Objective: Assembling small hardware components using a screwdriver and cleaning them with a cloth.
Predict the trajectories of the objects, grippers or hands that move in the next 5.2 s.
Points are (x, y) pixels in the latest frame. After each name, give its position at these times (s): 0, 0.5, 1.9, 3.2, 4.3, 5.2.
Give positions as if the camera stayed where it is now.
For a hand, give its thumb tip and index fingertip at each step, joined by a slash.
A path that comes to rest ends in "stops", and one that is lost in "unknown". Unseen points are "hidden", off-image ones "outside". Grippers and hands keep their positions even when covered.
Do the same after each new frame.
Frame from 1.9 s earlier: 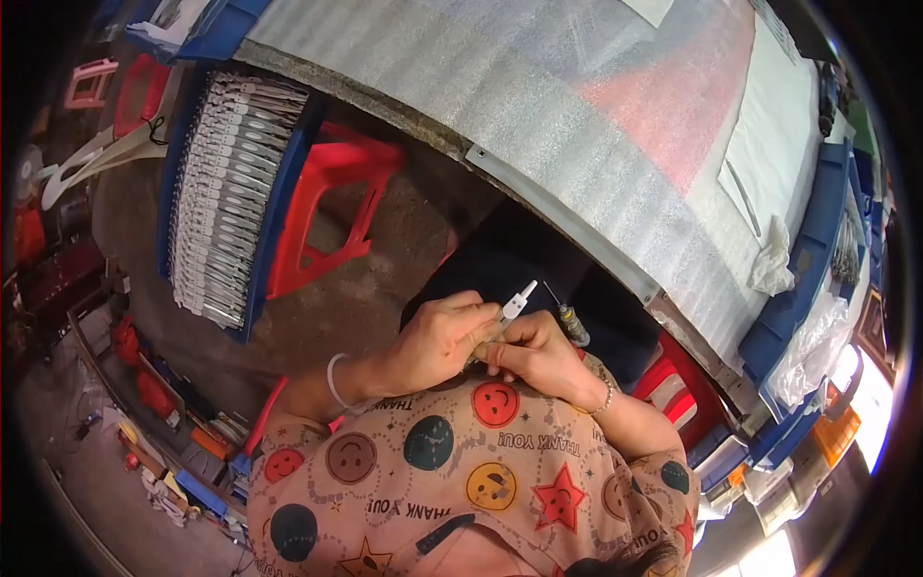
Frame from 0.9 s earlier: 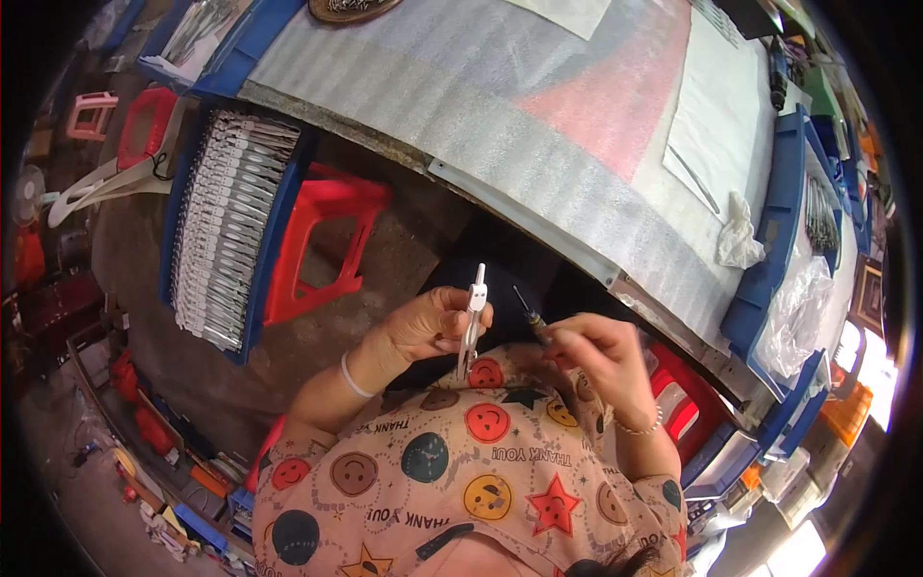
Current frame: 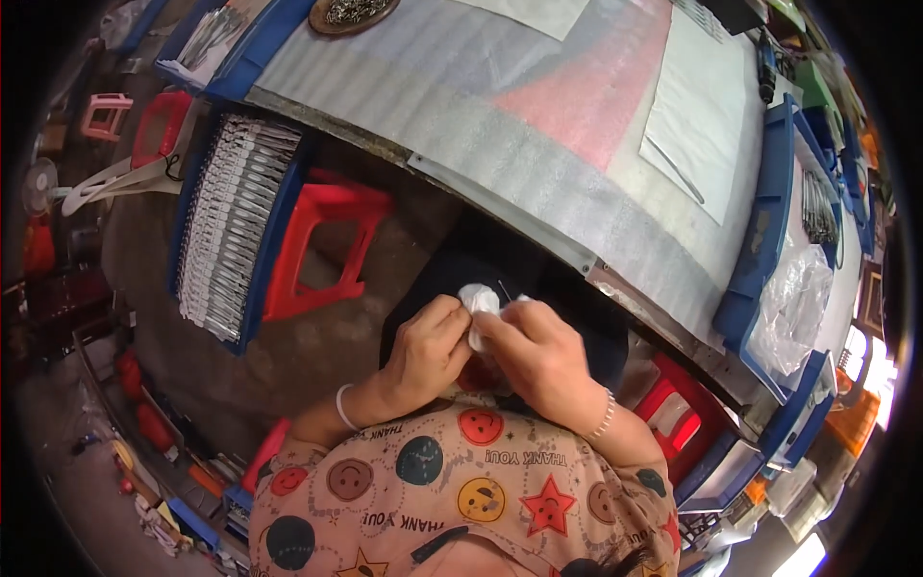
metal drawing compass with white head: hidden hidden (452, 338) (260, 284) hidden hidden
crumpled white cloth: (480, 307) (461, 308) (493, 300) (731, 234) stops
left hand: (471, 330)/(476, 309) (449, 338)/(456, 313) (443, 348)/(445, 330) (264, 288)/(263, 268) (229, 266)/(202, 254) (352, 146)/(350, 129)
right hand: (501, 341)/(488, 322) (475, 336)/(466, 320) (509, 310)/(500, 294) (484, 310)/(468, 295) (454, 323)/(441, 311) (515, 315)/(523, 297)

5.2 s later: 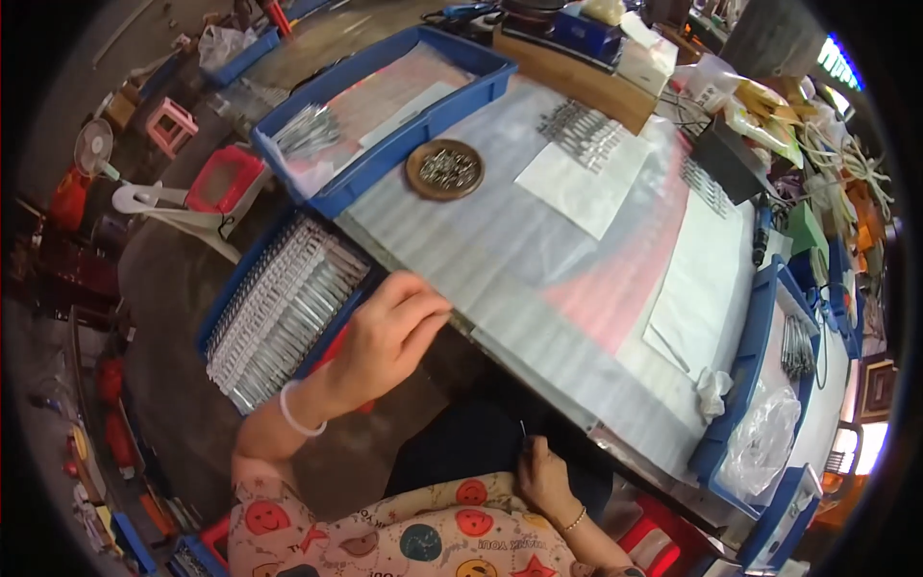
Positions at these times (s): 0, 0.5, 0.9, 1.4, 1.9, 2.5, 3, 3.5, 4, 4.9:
metal drawing compass with white head: hidden (572, 165) (583, 150) (506, 397) (497, 472) (492, 456) (492, 446) stops
small screwdriver: (526, 440) (528, 439) (529, 438) (531, 437) (550, 451) (537, 454) (528, 467) (518, 463) (513, 454) hidden
left hand: (440, 317)/(443, 306) (562, 163)/(567, 163) (568, 159)/(578, 155) (497, 403)/(508, 396) (492, 476)/(506, 488) (491, 459)/(499, 472) (495, 452)/(504, 464) (496, 453)/(498, 463) (495, 453)/(487, 456) (496, 451)/(490, 453)
right hand: (522, 457)/(531, 444) (521, 457)/(523, 456) (519, 452)/(519, 450) (527, 448)/(529, 432) (530, 459)/(534, 446) (517, 460)/(525, 435) (538, 496)/(535, 466) (531, 486)/(523, 462) (524, 474)/(518, 447) (521, 473)/(512, 447)

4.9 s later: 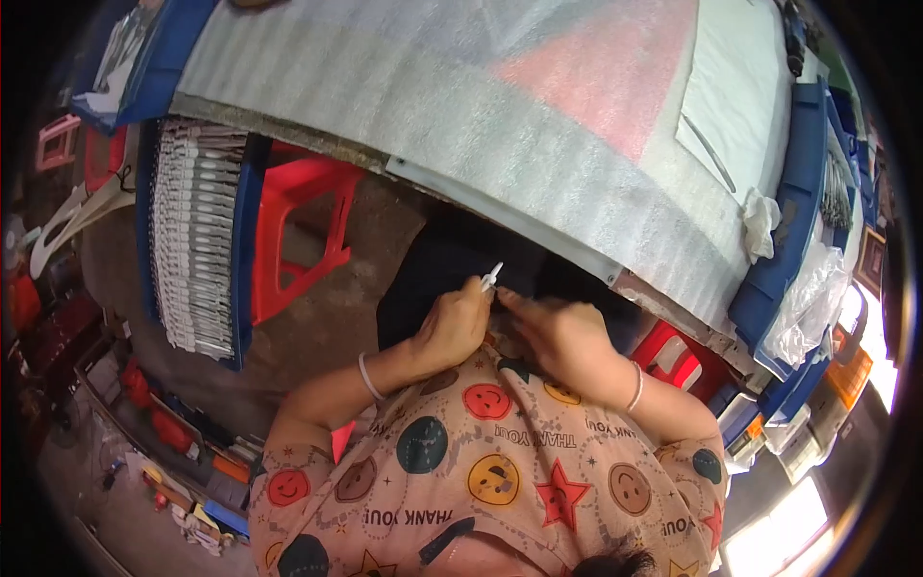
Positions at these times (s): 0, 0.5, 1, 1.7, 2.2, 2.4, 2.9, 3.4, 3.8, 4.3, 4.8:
metal drawing compass with white head: (486, 283) (485, 282) (480, 281) (451, 270) (453, 279) (446, 281) (450, 299) (450, 292) (452, 292) (508, 373) (507, 362)
small screwdriver: hidden hidden hidden (479, 342) (481, 351) (497, 356) (570, 336) (576, 385) (590, 413) (597, 379) (573, 409)
left hand: (489, 294)/(482, 295) (488, 296)/(479, 295) (485, 293)/(479, 294) (457, 275)/(468, 290) (456, 284)/(471, 300) (450, 288)/(465, 305) (466, 311)/(474, 316) (466, 302)/(475, 308) (466, 307)/(474, 312) (501, 410)/(495, 387) (512, 394)/(492, 377)
right hand: (526, 328)/(508, 293) (516, 317)/(504, 286) (523, 332)/(500, 288) (493, 355)/(481, 332) (484, 367)/(483, 345) (495, 375)/(501, 359) (554, 348)/(550, 332) (566, 401)/(574, 392) (578, 429)/(581, 419) (583, 392)/(588, 380) (554, 429)/(567, 418)

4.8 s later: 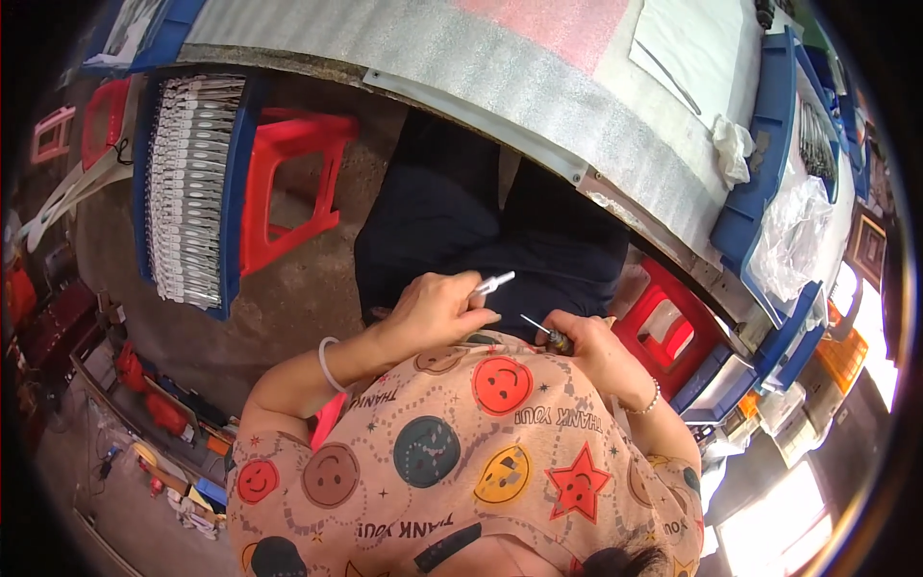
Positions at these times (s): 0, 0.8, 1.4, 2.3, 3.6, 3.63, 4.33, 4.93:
metal drawing compass with white head: (485, 288) (512, 315) (510, 321) (416, 198) (464, 218) stops
small screwdriver: (555, 339) (573, 350) (545, 269) (536, 213) (503, 234) (503, 234) (498, 232) (491, 217)
left hand: (491, 322)/(471, 306) (491, 331)/(489, 311) (515, 317)/(502, 292) (427, 205)/(445, 218) (469, 224)/(479, 238) (469, 224)/(479, 238) (473, 229)/(469, 229) (473, 223)/(465, 227)
right hand: (536, 359)/(550, 350) (552, 379)/(558, 367) (542, 281)/(547, 266) (534, 227)/(529, 196) (527, 265)/(515, 231) (526, 265)/(516, 231) (518, 260)/(508, 225) (517, 248)/(492, 210)

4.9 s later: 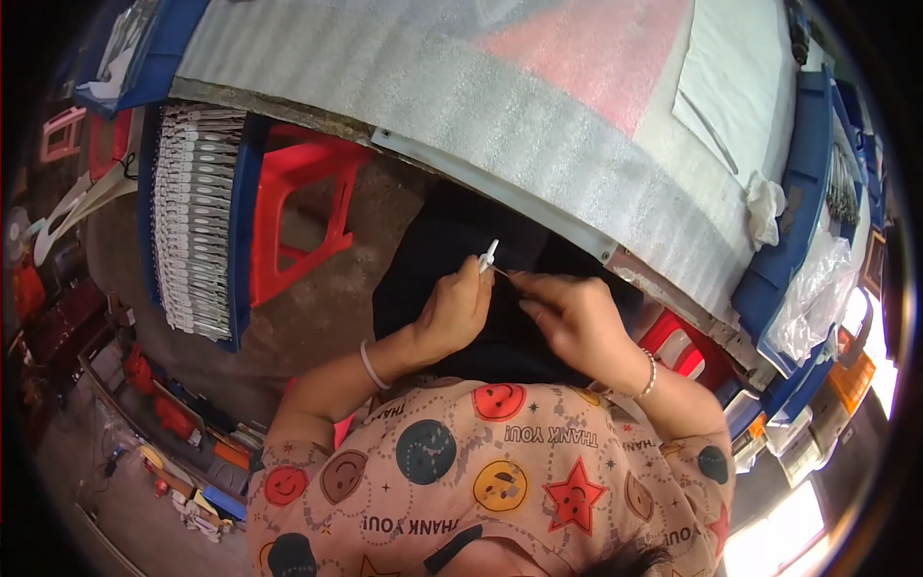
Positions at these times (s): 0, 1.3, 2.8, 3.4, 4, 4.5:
metal drawing compass with white head: (485, 263) (481, 261) (478, 252) (477, 249) (465, 260) (494, 287)
small screwdriver: (511, 277) (516, 288) (499, 259) (492, 254) (508, 271) hidden
left hand: (491, 274)/(482, 276) (485, 274)/(488, 287) (484, 261)/(480, 265) (482, 261)/(477, 264) (473, 270)/(485, 272) (484, 305)/(484, 289)
right hand: (535, 309)/(512, 271) (540, 329)/(529, 294) (516, 290)/(500, 256) (516, 286)/(501, 255) (510, 310)/(504, 288) (473, 327)/(463, 320)

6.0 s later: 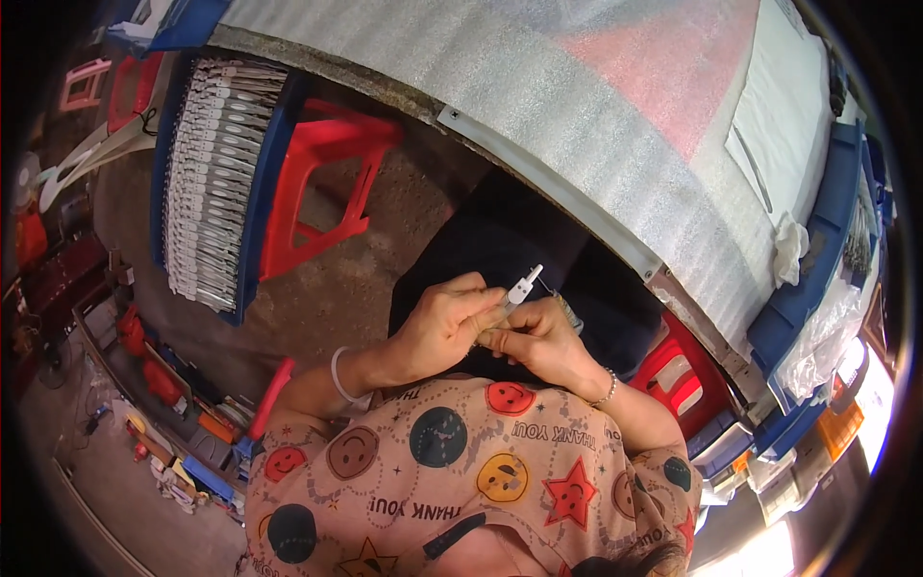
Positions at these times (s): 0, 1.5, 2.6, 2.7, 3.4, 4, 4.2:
metal drawing compass with white head: (513, 297) (493, 295) (493, 267) (502, 266) (509, 280) (512, 274) (510, 266)
small screwdriver: (567, 312) (567, 312) (578, 297) (582, 302) (554, 305) (553, 303) (536, 288)
left hand: (494, 311)/(501, 297) (478, 313)/(489, 290) (501, 276)/(507, 283) (508, 281)/(518, 283) (519, 289)/(539, 298) (523, 286)/(526, 291) (517, 281)/(512, 280)
right hand: (486, 334)/(491, 347) (479, 337)/(473, 346) (576, 319)/(580, 280) (585, 327)/(589, 287) (575, 342)/(567, 300) (567, 337)/(563, 295) (552, 322)/(547, 288)

